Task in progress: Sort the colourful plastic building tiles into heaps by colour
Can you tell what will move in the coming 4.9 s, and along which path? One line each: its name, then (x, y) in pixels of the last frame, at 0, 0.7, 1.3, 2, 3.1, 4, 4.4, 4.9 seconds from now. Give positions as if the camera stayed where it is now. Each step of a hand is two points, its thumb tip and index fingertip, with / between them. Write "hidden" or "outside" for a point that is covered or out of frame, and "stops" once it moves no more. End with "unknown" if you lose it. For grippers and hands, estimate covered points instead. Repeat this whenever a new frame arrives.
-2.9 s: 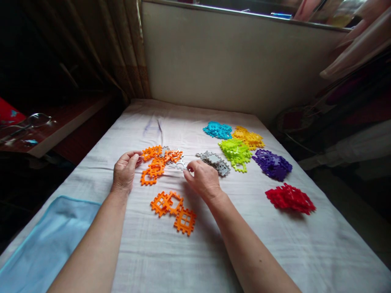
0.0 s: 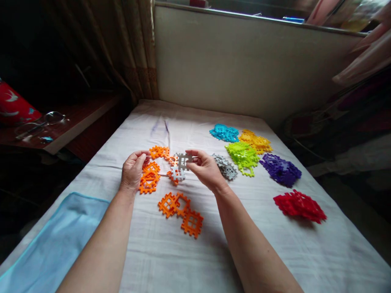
grey square tile: (183, 160) (221, 160) hidden hidden hidden hidden hidden hidden
grey window tile: (178, 173) (178, 173) (179, 172) (216, 154) hidden hidden hidden hidden
solid grey tile: (180, 159) (180, 159) (180, 159) (180, 159) (181, 161) (221, 158) hidden hidden
heap of grey tiles: (225, 167) (225, 167) (225, 167) (225, 167) (225, 167) (219, 165) (210, 149) (210, 146)
right hand: (190, 164)/(185, 153) (228, 154)/(226, 150) (184, 180)/(176, 171) (216, 158)/(217, 152) (183, 164)/(181, 159) (213, 170)/(227, 153) (202, 157)/(214, 143) (195, 151)/(200, 140)

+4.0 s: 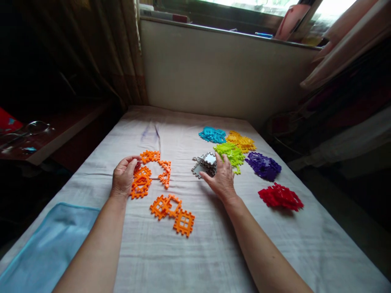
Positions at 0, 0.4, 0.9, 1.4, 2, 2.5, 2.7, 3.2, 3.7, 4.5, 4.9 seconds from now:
orange window tile: (184, 223) (184, 223) (184, 223) (184, 223) (184, 223) (192, 226) (198, 214) (217, 193) (222, 201) hidden hidden
orange frame tile: (173, 206) (173, 206) (173, 206) (173, 206) (173, 206) (181, 214) (182, 217) (182, 217) (183, 216) (220, 192) (219, 196)
orange window tile: (160, 208) (160, 208) (160, 208) (160, 208) (160, 208) (166, 215) (169, 223) (183, 275) stops
orange square tile: (151, 156) (151, 156) (151, 156) (148, 159) (169, 173) stops
heap of grey tiles: (206, 165) (199, 152) (199, 149) stops
left hand: (138, 161)/(138, 160) (138, 160)/(138, 159) (137, 160)/(137, 158) (132, 158)/(135, 153) (176, 190)/(175, 177) (175, 221)/(173, 201) (162, 210)/(163, 198) (149, 203)/(151, 193) (148, 202)/(150, 192) (150, 205)/(152, 193) (151, 206)/(152, 195)
right hand: (203, 171)/(215, 154) (193, 160)/(203, 145) (185, 154)/(189, 143) (142, 163)/(143, 155) (199, 187)/(194, 186) (197, 249)/(196, 226) (202, 230)/(204, 212) (216, 198)/(223, 191) (181, 226)/(186, 214) (220, 199)/(223, 194) (217, 201)/(216, 195)

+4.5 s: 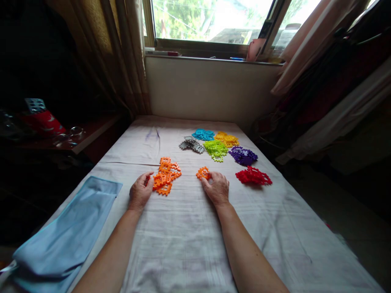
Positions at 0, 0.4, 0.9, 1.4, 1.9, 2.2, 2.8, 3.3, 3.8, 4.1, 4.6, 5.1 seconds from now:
orange triangle tile: (177, 173) (177, 173) (176, 175) (175, 178) (201, 172) (203, 173) (203, 173) hidden hidden hidden hidden hidden
orange frame tile: hidden hidden hidden hidden hidden hidden (164, 183) (167, 183) (218, 169) (215, 171) (210, 173) (212, 174)
right hand: (203, 178)/(207, 175) (200, 178)/(200, 174) (176, 180)/(173, 175) (180, 181)/(179, 179) (206, 174)/(206, 172) (206, 173)/(206, 172) (165, 196)/(164, 181) (169, 191)/(167, 180) (215, 172)/(219, 168) (215, 171)/(218, 170) (201, 173)/(200, 169) (170, 188)/(168, 180)

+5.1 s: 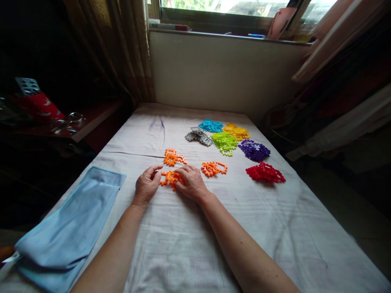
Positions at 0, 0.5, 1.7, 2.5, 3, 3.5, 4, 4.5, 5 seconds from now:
orange lattice tile: (174, 177) (215, 158) (221, 168) hidden hidden hidden hidden hidden hidden
orange window tile: (175, 184) (175, 184) (177, 184) (223, 162) (222, 165) (221, 165) hidden hidden hidden
orange frame tile: (164, 179) (164, 179) (164, 179) (164, 179) (164, 179) (168, 183) (195, 161) (224, 163) (222, 164)
right hand: (176, 182)/(173, 173) (217, 159)/(218, 154) (178, 189)/(176, 181) (220, 164)/(223, 160) (219, 163)/(221, 161) (171, 189)/(169, 177) (194, 168)/(197, 158) (221, 165)/(228, 159) (218, 163)/(223, 158)

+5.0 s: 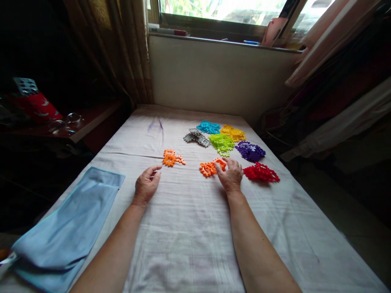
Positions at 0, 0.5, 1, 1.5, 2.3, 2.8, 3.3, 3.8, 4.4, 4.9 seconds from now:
orange square tile: (169, 161) (168, 161) (176, 159) (216, 165) (216, 164) hidden hidden hidden hidden hidden
orange triangle tile: (180, 160) (180, 160) (180, 160) (180, 160) (177, 160) (183, 158) (215, 162) hidden hidden hidden
orange square tile: (169, 153) (169, 153) (169, 153) (169, 153) (169, 153) (169, 153) (169, 153) (169, 153) (169, 156) (218, 161)
right hand: (216, 163)/(221, 159) (168, 167)/(170, 159) (176, 164)/(179, 154) (212, 165)/(217, 159) (181, 163)/(182, 163) (189, 163)/(189, 163) (220, 166)/(219, 166) (186, 158)/(185, 155) (171, 159)/(172, 155) (215, 164)/(216, 160)

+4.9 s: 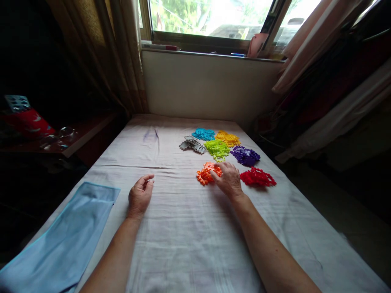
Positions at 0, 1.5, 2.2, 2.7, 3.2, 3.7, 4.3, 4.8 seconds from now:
heap of orange tiles: (209, 174) (149, 160) (150, 155) (150, 155) (152, 152) (153, 150) (146, 149) (140, 151)
heap of red tiles: (258, 178) (174, 170) (175, 168) (171, 169) (170, 169) (168, 173) (171, 181) (180, 184)
heap of purple tiles: (246, 156) (246, 156) (226, 158) (199, 173) (199, 173) (199, 173) (199, 173) (196, 178)
heap of yellow tiles: (228, 138) (228, 138) (228, 138) (216, 142) (203, 145) (196, 151) stops
heap of lime green tiles: (218, 149) (218, 149) (218, 149) (218, 149) (195, 145) (186, 157) stops
heap of light blue tiles: (203, 134) (203, 134) (203, 134) (203, 134) (203, 134) (193, 133) (165, 140) (151, 134)
left hand: (151, 180)/(152, 177) (172, 177)/(163, 161) (164, 164)/(161, 156) (161, 164)/(159, 157) (158, 162)/(156, 155) (155, 164)/(152, 155) (158, 160)/(152, 154) (172, 165)/(163, 156)
right hand: (212, 171)/(213, 167) (208, 151)/(207, 147) (227, 144)/(223, 145) unknown

